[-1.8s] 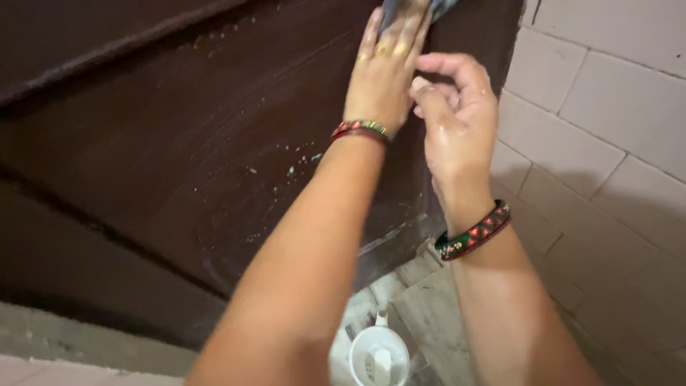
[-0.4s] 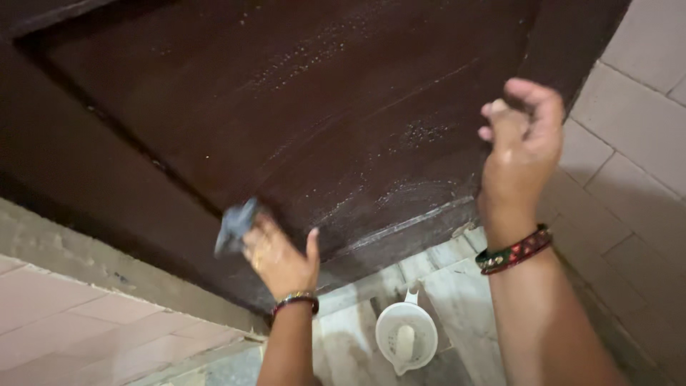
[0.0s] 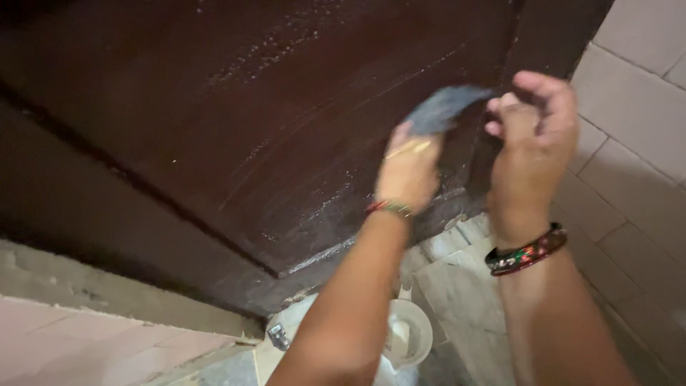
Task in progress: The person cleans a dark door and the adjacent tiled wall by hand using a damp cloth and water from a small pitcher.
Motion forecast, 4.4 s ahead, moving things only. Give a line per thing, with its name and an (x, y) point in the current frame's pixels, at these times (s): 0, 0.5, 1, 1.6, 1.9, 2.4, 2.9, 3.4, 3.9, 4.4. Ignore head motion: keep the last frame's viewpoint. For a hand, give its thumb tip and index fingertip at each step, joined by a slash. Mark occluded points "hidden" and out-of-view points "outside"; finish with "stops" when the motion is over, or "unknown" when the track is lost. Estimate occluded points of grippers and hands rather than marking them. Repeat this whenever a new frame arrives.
blue-grey cleaning cloth: (445, 107) (276, 218) (449, 141) (267, 253) (330, 214) (484, 146) (284, 245) (380, 261) (382, 293) (384, 298)
small white plastic pitcher: (403, 333) (403, 333) (403, 333) (403, 333) (403, 333) (403, 333) (403, 333) (403, 333) (403, 333) (392, 295)
left hand: (436, 164)/(438, 126) (327, 253)/(301, 229) (439, 184)/(447, 153) (266, 273)/(272, 250) (334, 233)/(342, 221) (480, 183)/(496, 162) (281, 272)/(292, 262) (385, 275)/(381, 264) (376, 323)/(366, 322) (374, 287)/(365, 283)
right hand: (510, 101)/(519, 82) (496, 112)/(502, 95) (487, 116)/(495, 101) (489, 124)/(493, 112) (467, 141)/(470, 126) (516, 127)/(519, 115) (467, 152)/(470, 139) (378, 270)/(375, 252) (390, 295)/(387, 279) (384, 299)/(381, 288)

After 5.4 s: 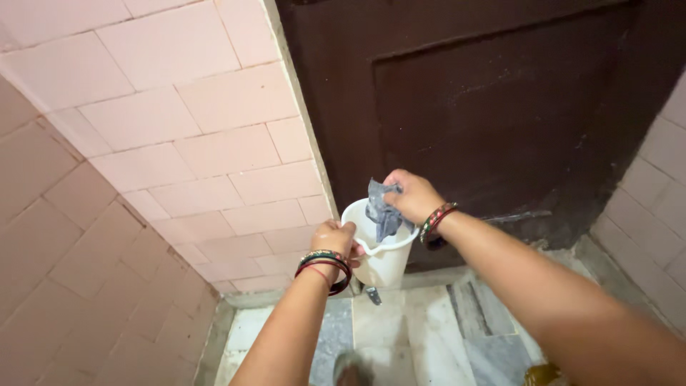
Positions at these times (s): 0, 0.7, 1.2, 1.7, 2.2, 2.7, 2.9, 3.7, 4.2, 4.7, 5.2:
blue-grey cleaning cloth: (383, 210) (317, 65) (365, 263) (332, 267) (314, 225) (339, 277) (354, 248) (339, 276) (326, 221) (332, 205) (338, 264)
small white plastic pitcher: (381, 242) (344, 234) (339, 289) (350, 304) (332, 282) stops
left hand: (350, 226)/(350, 230) (342, 248)/(340, 251) (349, 329)/(351, 325) (366, 355)/(359, 341) (348, 357)/(339, 336) (350, 319)/(350, 317) (355, 312)/(355, 309) (343, 310)/(345, 304) (347, 310)/(348, 299) (344, 307)/(343, 295) (345, 296)/(341, 290)
right hand: (385, 196)/(385, 188) (328, 88)/(327, 78) (367, 279)/(358, 272) (346, 280)/(341, 276) (312, 245)/(306, 240) (344, 297)/(334, 291) (361, 264)/(352, 261) (344, 296)/(343, 293) (337, 236)/(333, 232) (335, 225)/(329, 217) (339, 285)/(329, 273)

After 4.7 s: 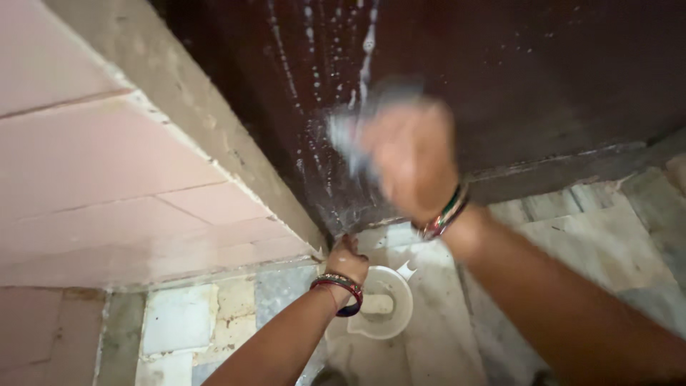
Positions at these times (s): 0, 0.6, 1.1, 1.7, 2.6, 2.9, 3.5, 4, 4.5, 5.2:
blue-grey cleaning cloth: (362, 127) (351, 200) (370, 224) (416, 219) (563, 183) (409, 214) (509, 197) (563, 168) (537, 172) (402, 217)
left hand: (361, 254)/(356, 235) (360, 240)/(352, 228) (365, 252)/(363, 244) (391, 257)/(392, 244) (417, 248)/(418, 232) (419, 244)/(419, 223) (427, 251)/(429, 233) (438, 233)/(440, 211) (439, 230)/(442, 212) (410, 221)/(409, 210)
right hand: (370, 168)/(358, 153) (355, 231)/(339, 215) (392, 242)/(392, 242) (431, 230)/(423, 222) (510, 202)/(529, 192) (479, 204)/(496, 198) (476, 193)/(488, 189) (528, 174)/(538, 171) (494, 181)/(500, 181) (402, 220)/(405, 216)

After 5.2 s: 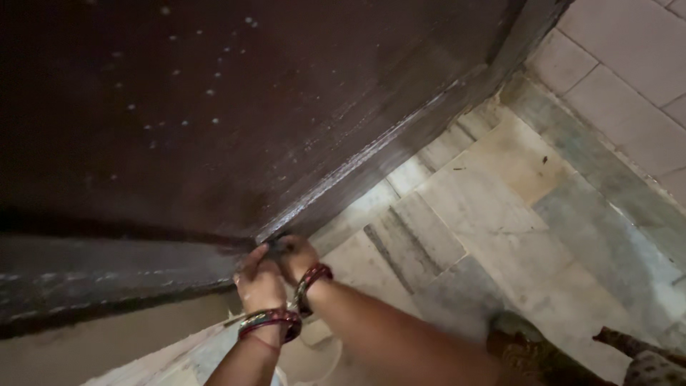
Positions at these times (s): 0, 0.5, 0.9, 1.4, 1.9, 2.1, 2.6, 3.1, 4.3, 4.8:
blue-grey cleaning cloth: (278, 249) (307, 287) (340, 327) outside outside outside outside hidden outside (677, 29)
small white plastic pitcher: (315, 350) (321, 345) (368, 377) outside hidden outside outside outside (673, 201) (673, 201)
left hand: (269, 264)/(268, 248) (284, 346)/(283, 326) (307, 362)/(312, 318) outside unknown
right hand: (277, 253)/(282, 244) (315, 255)/(301, 263) (333, 325)/(338, 308) outside outside/(658, 285) outside outside unknown

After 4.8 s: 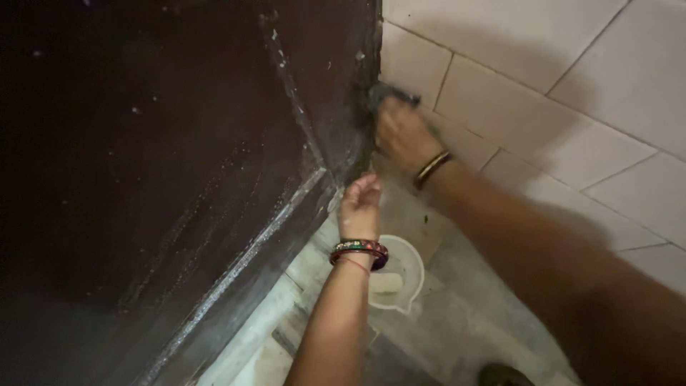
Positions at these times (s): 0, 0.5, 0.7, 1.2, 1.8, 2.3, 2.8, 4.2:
blue-grey cleaning cloth: (389, 96) (428, 185) (387, 139) (428, 186) (394, 170) (428, 72) (413, 145) (551, 175)
small white plastic pitcher: (391, 273) (391, 273) (391, 273) (391, 273) (391, 273) (391, 273) (391, 273) (480, 276)
left hand: (376, 187)/(376, 177) (360, 221)/(360, 212) (366, 219)/(366, 210) (377, 218)/(376, 208) (390, 231)/(391, 216) (406, 216)/(406, 209) (371, 246)/(359, 227) (437, 295)/(427, 243)
right hand: (387, 140)/(380, 116) (424, 207)/(416, 199) (389, 171)/(382, 159) (449, 211)/(437, 196) (398, 187)/(396, 173) (446, 123)/(445, 114) (417, 174)/(412, 167) (547, 223)/(543, 219)

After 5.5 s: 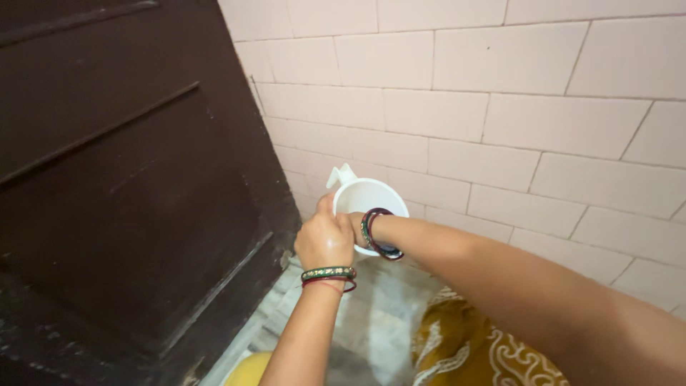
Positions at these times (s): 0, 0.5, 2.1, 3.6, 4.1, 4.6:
blue-grey cleaning cloth: hidden (376, 119) hidden hidden (411, 201) hidden
small white plastic pitcher: (370, 216) (365, 208) (349, 222) (368, 220) (374, 230) (386, 237)
left hand: (339, 210)/(332, 191) (332, 200)/(337, 193) (325, 228)/(324, 216) (347, 225)/(345, 210) (353, 231)/(350, 218) (365, 235)/(365, 221)
right hand: (351, 235)/(355, 236) (372, 111)/(370, 95) (381, 83)/(367, 44) unknown

